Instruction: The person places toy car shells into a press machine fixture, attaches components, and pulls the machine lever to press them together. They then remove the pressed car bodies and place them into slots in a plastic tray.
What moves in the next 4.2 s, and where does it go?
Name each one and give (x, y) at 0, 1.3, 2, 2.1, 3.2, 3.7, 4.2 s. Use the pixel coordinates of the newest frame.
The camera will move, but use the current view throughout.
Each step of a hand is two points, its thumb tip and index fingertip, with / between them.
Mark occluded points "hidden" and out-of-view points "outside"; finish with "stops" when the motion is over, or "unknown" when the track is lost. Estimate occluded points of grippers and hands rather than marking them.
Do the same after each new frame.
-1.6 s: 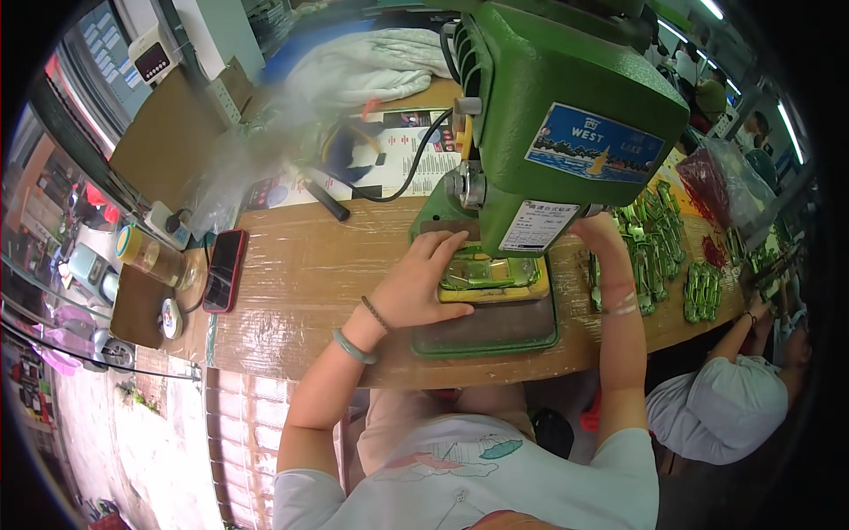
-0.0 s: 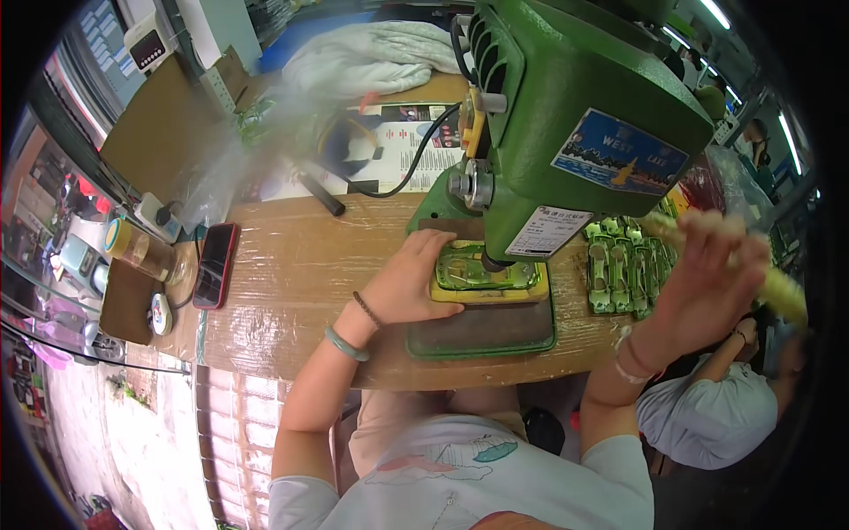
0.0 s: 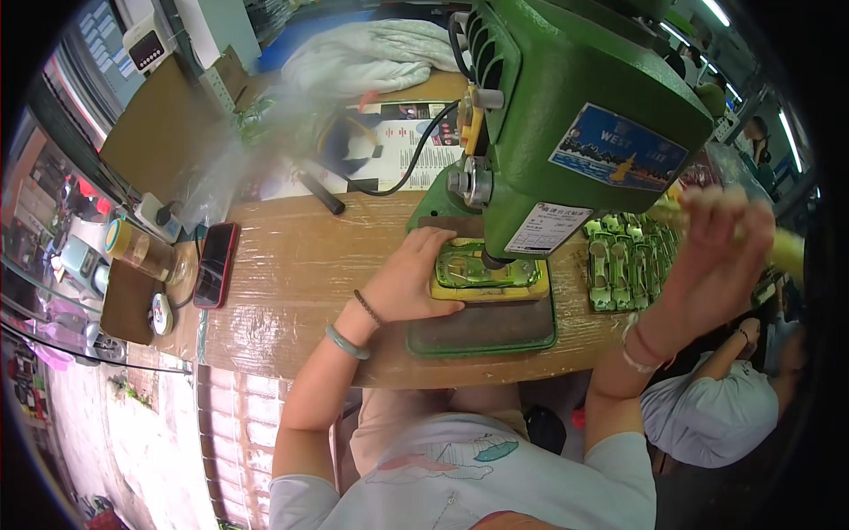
yellow-wrapped press lever: (743, 236) (695, 314) hidden hidden hidden hidden hidden
yellow fixture block: (491, 284) (498, 282) (499, 279) (501, 279) (490, 261) stops
left hand: (457, 301)/(453, 228) (469, 304)/(460, 233) (461, 303)/(457, 235) (466, 302)/(464, 235) (444, 306)/(434, 244) (234, 487)/(233, 490) (244, 521)/(248, 522)
right hand: (768, 241)/(738, 221) (722, 353)/(707, 317) (560, 175)/(550, 182) (565, 198)/(557, 207) (675, 307)/(681, 300) (564, 292)/(576, 274) (610, 290)/(616, 282)

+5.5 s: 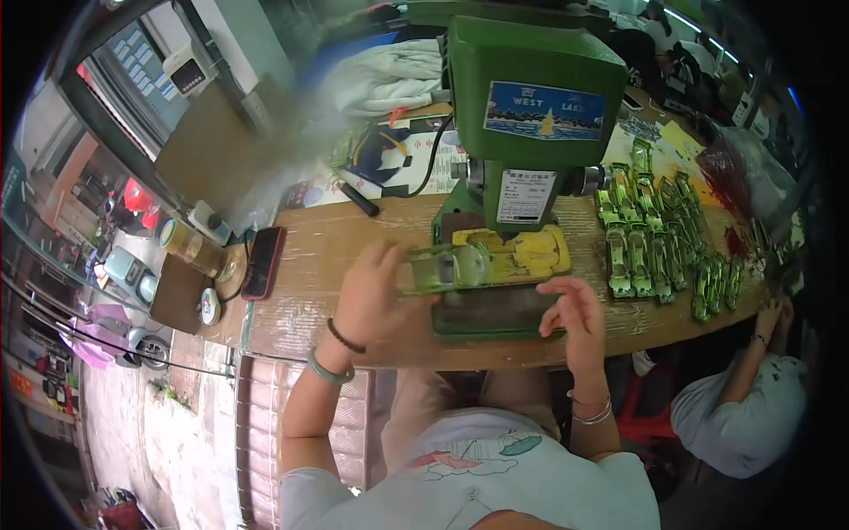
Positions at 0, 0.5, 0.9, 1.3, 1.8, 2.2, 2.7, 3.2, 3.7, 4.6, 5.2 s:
yellow-wrapped press lever: hidden hidden hidden hidden (717, 163) (713, 260) (717, 163) (720, 191) (703, 271) hidden hidden
yellow fixture block: (515, 256) (518, 268) (518, 269) (516, 268) (520, 268) (521, 267) (512, 267) (507, 270) (507, 271) (509, 269) (502, 269)
green toy car shell: (442, 269) (517, 250) (506, 245) (497, 243) (497, 242) (495, 239) (484, 241) (486, 238) (486, 236) (489, 240) (523, 252)
left hand: (432, 298)/(417, 248) (498, 278)/(480, 226) (493, 295)/(484, 220) (492, 291)/(482, 215) (494, 290)/(482, 214) (494, 289)/(483, 215) (485, 288)/(481, 226) (479, 288)/(475, 228) (476, 288)/(471, 227) (478, 289)/(476, 231) (464, 289)/(465, 228)
right hand: (560, 295)/(552, 280) (551, 244)/(564, 243) (578, 211)/(583, 208) (617, 55)/(607, 45) (758, 154)/(723, 125) (747, 292)/(726, 255) (752, 160)/(723, 141) (756, 196)/(728, 165) (723, 294)/(714, 264) (569, 216)/(574, 222) (536, 241)/(547, 237)

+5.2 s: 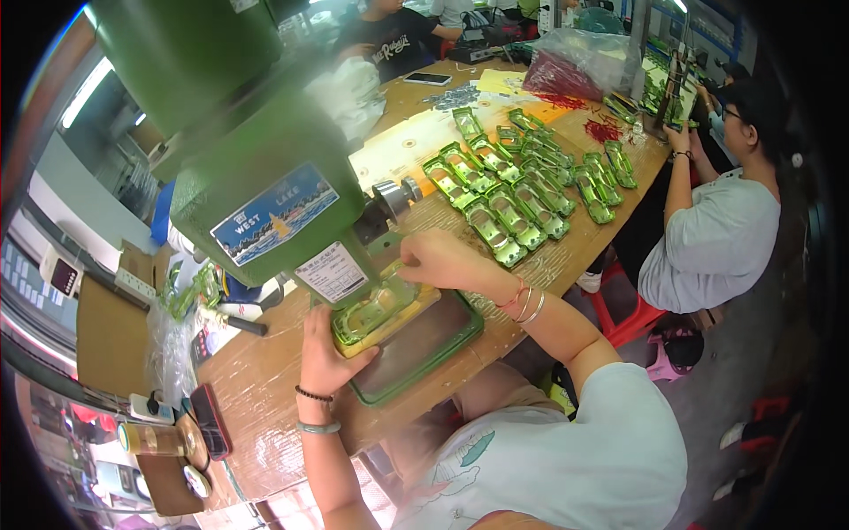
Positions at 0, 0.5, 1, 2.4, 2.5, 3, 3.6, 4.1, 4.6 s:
green toy car shell: (375, 306) (495, 191) (580, 129) hidden hidden hidden (560, 137) stops
green toy car shell: hidden hidden hidden outside outside (386, 413) (330, 333) (381, 303) (382, 306)
left hand: (371, 350)/(337, 301) (369, 349)/(336, 301) (373, 350)/(339, 302) outside outside (404, 458)/(374, 424) (327, 359)/(296, 330) (383, 336)/(343, 289) (388, 343)/(341, 287)
right hand: (403, 272)/(411, 260) (527, 169)/(524, 162) (582, 124)/(582, 125) (510, 287)/(505, 278) (476, 344)/(467, 339) (408, 378)/(388, 370) (436, 283)/(429, 280) (413, 268)/(426, 260) (397, 152)/(392, 155)

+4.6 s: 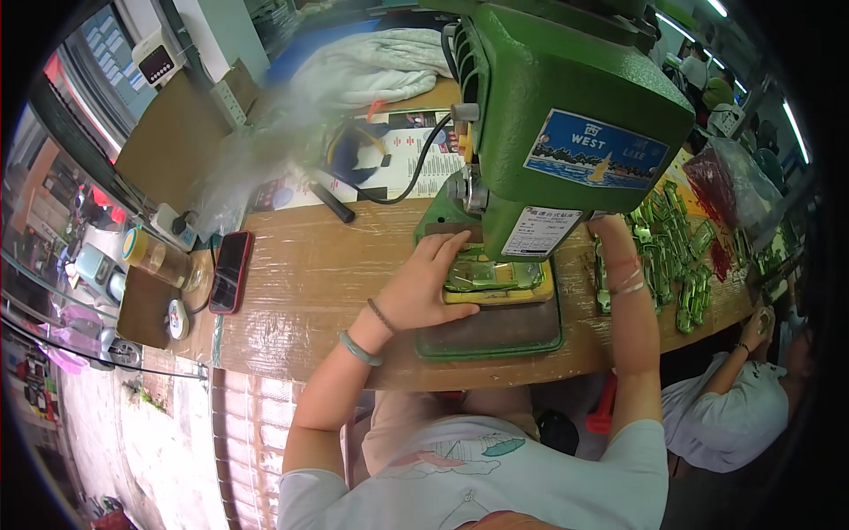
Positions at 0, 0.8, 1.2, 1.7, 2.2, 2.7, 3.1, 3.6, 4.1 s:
yellow-wrapped press lever: hidden (733, 245) (712, 308) (734, 217) (730, 242) (710, 304) (703, 88) hidden hidden
yellow fixture block: (497, 286) (497, 287) (497, 284) (506, 285) (506, 285) (505, 284) (505, 278) (518, 280) (506, 282)
green toy car shell: (492, 274) (492, 275) (492, 273) (502, 272) (503, 272) (503, 272) (502, 264) (518, 266) (500, 264)
right hand: (586, 151)/(578, 149) (768, 267)/(743, 222) (731, 341)/(715, 300) (758, 216)/(732, 188) (759, 256)/(736, 221) (722, 333)/(709, 293) (708, 92)/(683, 58) (595, 219)/(588, 214) (551, 251)/(556, 243)

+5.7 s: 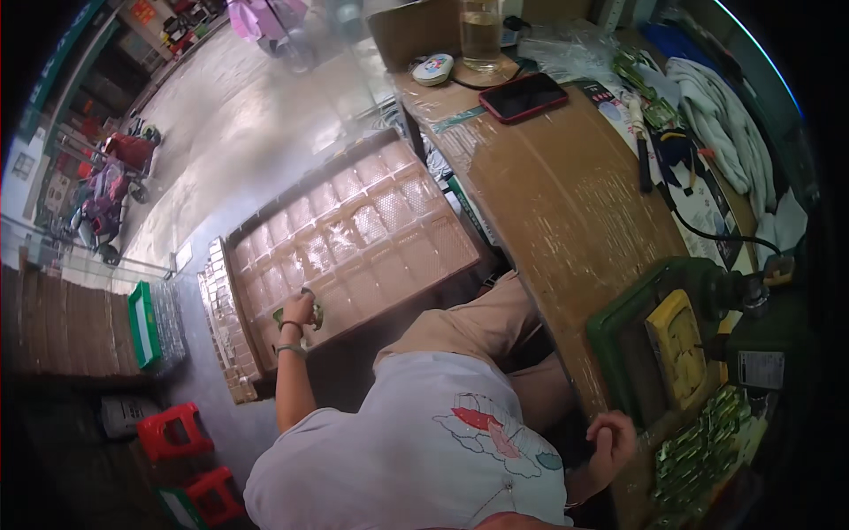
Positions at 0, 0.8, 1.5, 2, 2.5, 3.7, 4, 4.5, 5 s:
yellow fixture block: (679, 347) (679, 347) (679, 347) (679, 347) (668, 355) (670, 358) (670, 362) (670, 345) (663, 349)
green toy car shell: (312, 309) (664, 463) (707, 346) (687, 349) (671, 346) (678, 349) (679, 353) (702, 375) (679, 341)
left hand: (311, 293)/(312, 301) (567, 352)/(593, 311) (615, 288)/(643, 257) (659, 341)/(688, 318) (638, 345)/(691, 301) (643, 350)/(697, 302) (644, 351)/(697, 304) (634, 328)/(683, 295) (637, 334)/(679, 298)
right hand: (600, 421)/(597, 414) (617, 389)/(627, 367) (628, 406)/(630, 389) (686, 377)/(688, 380) (693, 378)/(695, 384) unknown

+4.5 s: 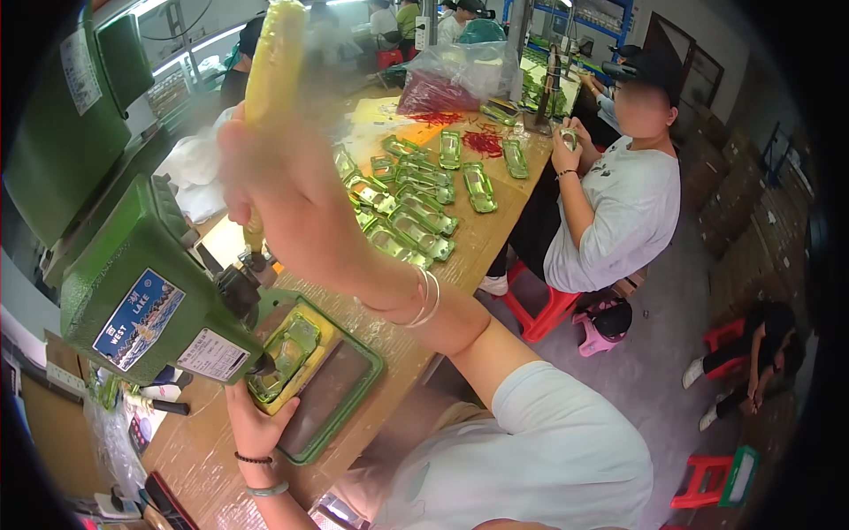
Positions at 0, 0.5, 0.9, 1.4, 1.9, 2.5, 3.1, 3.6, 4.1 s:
yellow-wrapped press lever: (265, 132) (300, 159) (329, 179) (380, 259) hidden hidden hidden hidden hidden
yellow fixture block: (292, 358) (294, 375) (295, 375) (296, 373) (296, 375) (285, 372) stops
green toy car shell: (284, 358) (254, 387) (249, 388) (248, 387) (255, 389) (267, 373) (405, 247) (461, 210) hidden
left hand: (293, 405)/(245, 362) (294, 406)/(247, 369) (294, 404)/(247, 366) (296, 403)/(248, 365) (296, 406)/(248, 368) (287, 412)/(244, 373) (283, 411)/(242, 371) (285, 425)/(238, 396) outside
right hand: (234, 141)/(235, 152) (311, 115)/(277, 137) (376, 139)/(319, 147) (433, 249)/(378, 231) (228, 145)/(223, 151) (295, 329)/(304, 318) (433, 235)/(430, 222) (468, 229)/(478, 214) (379, 413)/(370, 411)

